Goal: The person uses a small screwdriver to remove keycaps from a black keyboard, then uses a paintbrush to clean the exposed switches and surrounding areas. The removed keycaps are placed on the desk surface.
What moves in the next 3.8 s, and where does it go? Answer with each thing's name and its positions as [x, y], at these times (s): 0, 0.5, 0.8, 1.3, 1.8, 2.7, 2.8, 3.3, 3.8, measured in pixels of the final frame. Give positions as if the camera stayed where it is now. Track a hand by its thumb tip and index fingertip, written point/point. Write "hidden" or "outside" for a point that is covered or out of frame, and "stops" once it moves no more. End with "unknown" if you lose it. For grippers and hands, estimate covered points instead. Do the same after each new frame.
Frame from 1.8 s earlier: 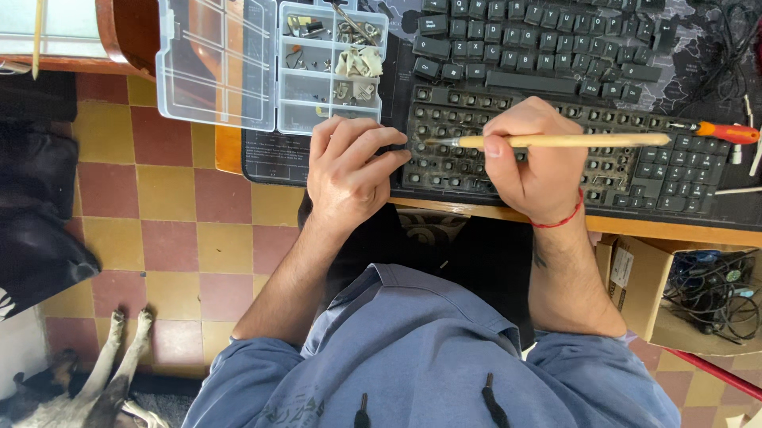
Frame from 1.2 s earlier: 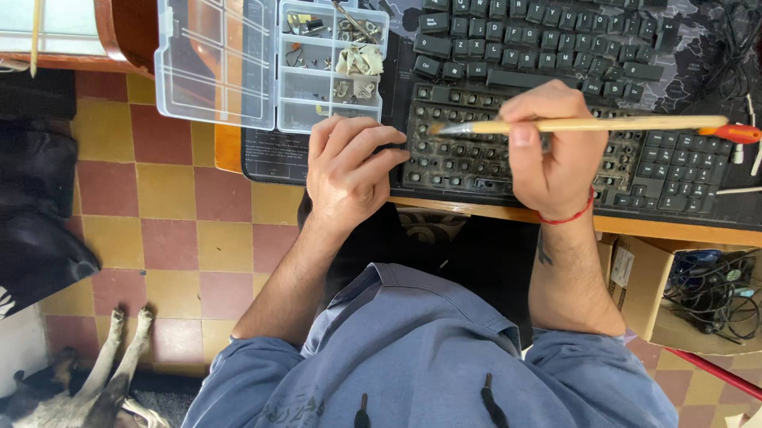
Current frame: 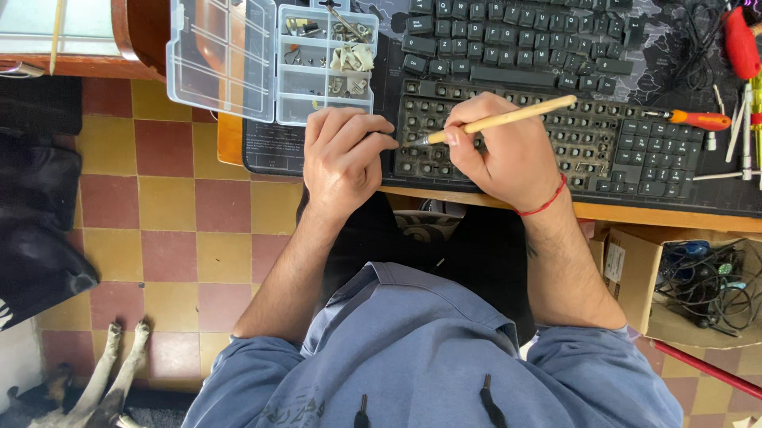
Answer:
wooden-handled paintbrush: [491, 121] [503, 129] [510, 131] [529, 124] [557, 125] [606, 130] [612, 128] [646, 130] [670, 134]
left hand: [364, 127]/[390, 153] [372, 130]/[398, 153] [374, 133]/[402, 151] [385, 135]/[416, 138] [437, 142]/[468, 143] [449, 143]/[473, 142] stops
right hand: [452, 127]/[450, 125] [465, 131]/[467, 131] [474, 133]/[477, 133] [504, 132]/[505, 130] [535, 134]/[534, 136] [583, 139]/[591, 140] [592, 138]/[595, 140] [622, 140]/[629, 138] [645, 142]/[650, 143]

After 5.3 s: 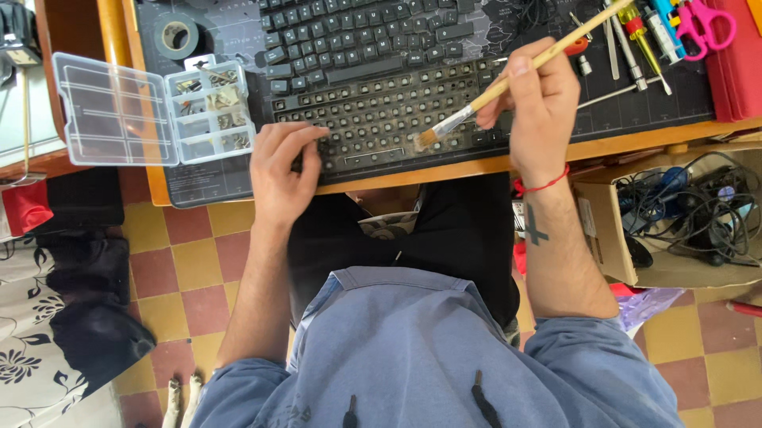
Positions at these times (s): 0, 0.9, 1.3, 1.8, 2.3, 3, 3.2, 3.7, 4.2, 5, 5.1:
wooden-handled paintbrush: [524, 70] [481, 115] [490, 113] [483, 110] [512, 89] [570, 60] [552, 74] [538, 90] [522, 75] [537, 68] [535, 67]
left hand: [310, 139]/[324, 132] [377, 187]/[373, 180] [368, 199]/[366, 196] [355, 213]/[360, 200] [342, 176]/[344, 165] [353, 125]/[358, 113] [366, 127]/[373, 115] [374, 128]/[381, 118] stops
right hand: [520, 55]/[507, 73] [461, 104]/[468, 124] [472, 102]/[477, 122] [462, 102]/[470, 121] [493, 84]/[484, 93] [522, 64]/[532, 72] [513, 73]/[528, 84] [501, 88]/[512, 91] [489, 82]/[506, 90] [504, 85]/[501, 87] [502, 86]/[498, 88]

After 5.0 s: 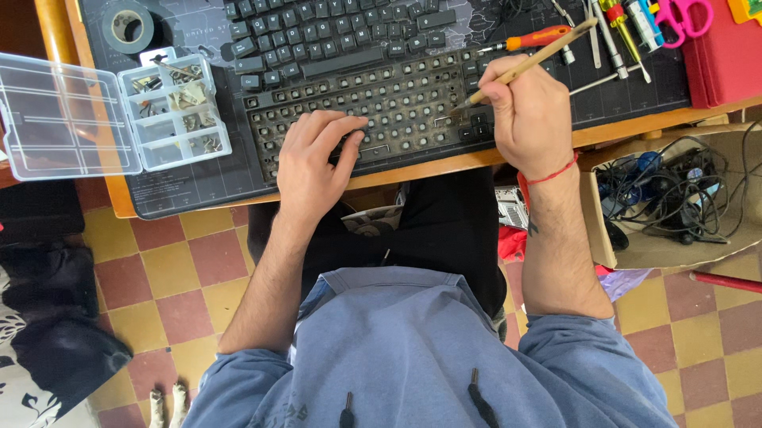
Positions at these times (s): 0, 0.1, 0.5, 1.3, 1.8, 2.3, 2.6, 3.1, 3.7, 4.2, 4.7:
wooden-handled paintbrush: [524, 65] [522, 64] [540, 52] [556, 55] [497, 77] [452, 106] [462, 108] [461, 109] [471, 109] [530, 83] [526, 52]
left hand: [357, 131]/[363, 122] [357, 130]/[363, 122] [356, 132]/[362, 122] [357, 132]/[363, 124] [386, 156]/[385, 132] [348, 177]/[345, 178] [330, 195]/[335, 191] [321, 198]/[320, 196] [311, 189]/[311, 178] [299, 140]/[297, 125] [308, 118]/[310, 105]
right hand: [492, 84]/[487, 85] [490, 85]/[483, 86] [518, 56]/[506, 62] [530, 56]/[525, 60] [492, 72]/[469, 85] [443, 107]/[424, 114] [457, 104]/[438, 113] [452, 107]/[434, 116] [454, 107]/[437, 113] [501, 78]/[490, 76] [496, 57]/[497, 59]

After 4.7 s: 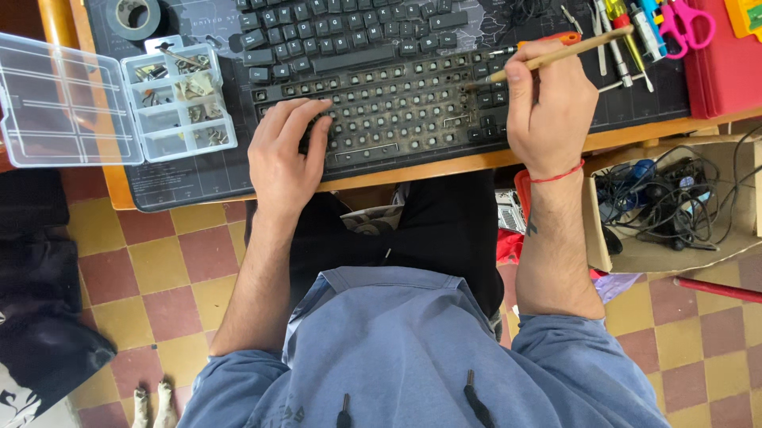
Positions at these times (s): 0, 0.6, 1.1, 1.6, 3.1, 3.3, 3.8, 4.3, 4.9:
wooden-handled paintbrush: [547, 58] [511, 70] [523, 60] [486, 56] [450, 104] [448, 105] [450, 116] [470, 92] [436, 98]
right hand: [517, 62]/[516, 64] [478, 69]/[475, 73] [489, 54]/[483, 63] [452, 62]/[455, 68] [412, 99]/[426, 107] [412, 103]/[426, 113] [406, 98]/[429, 124] [431, 87]/[434, 93] [398, 108]/[412, 107]

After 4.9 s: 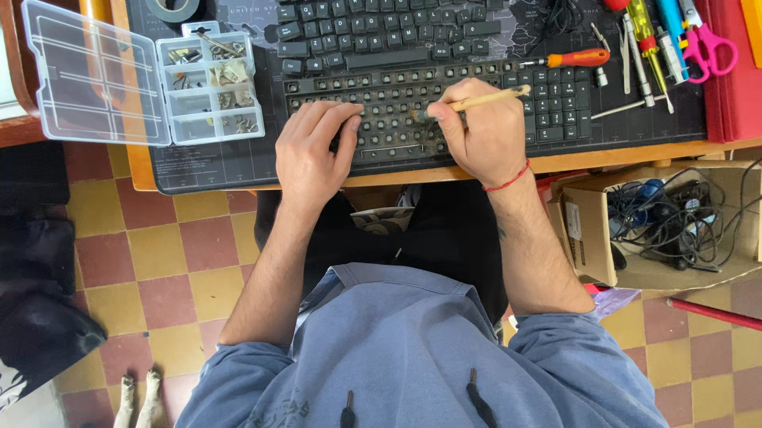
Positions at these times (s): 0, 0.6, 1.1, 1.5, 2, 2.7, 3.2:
wooden-handled paintbrush: [472, 102] [477, 105] [477, 103] [421, 129] [360, 126] [377, 85] [450, 108]
left hand: [355, 115]/[358, 110] [348, 115]/[359, 111] [294, 115]/[306, 105] [267, 119]/[280, 108] [250, 133]/[274, 123] [244, 138]/[261, 113] [301, 159]/[306, 137]
right hand: [435, 109]/[445, 109] [437, 105]/[447, 114] [427, 104]/[450, 114] [372, 120]/[397, 135] [313, 121]/[338, 135] [345, 88]/[345, 98] [437, 108]/[419, 119]

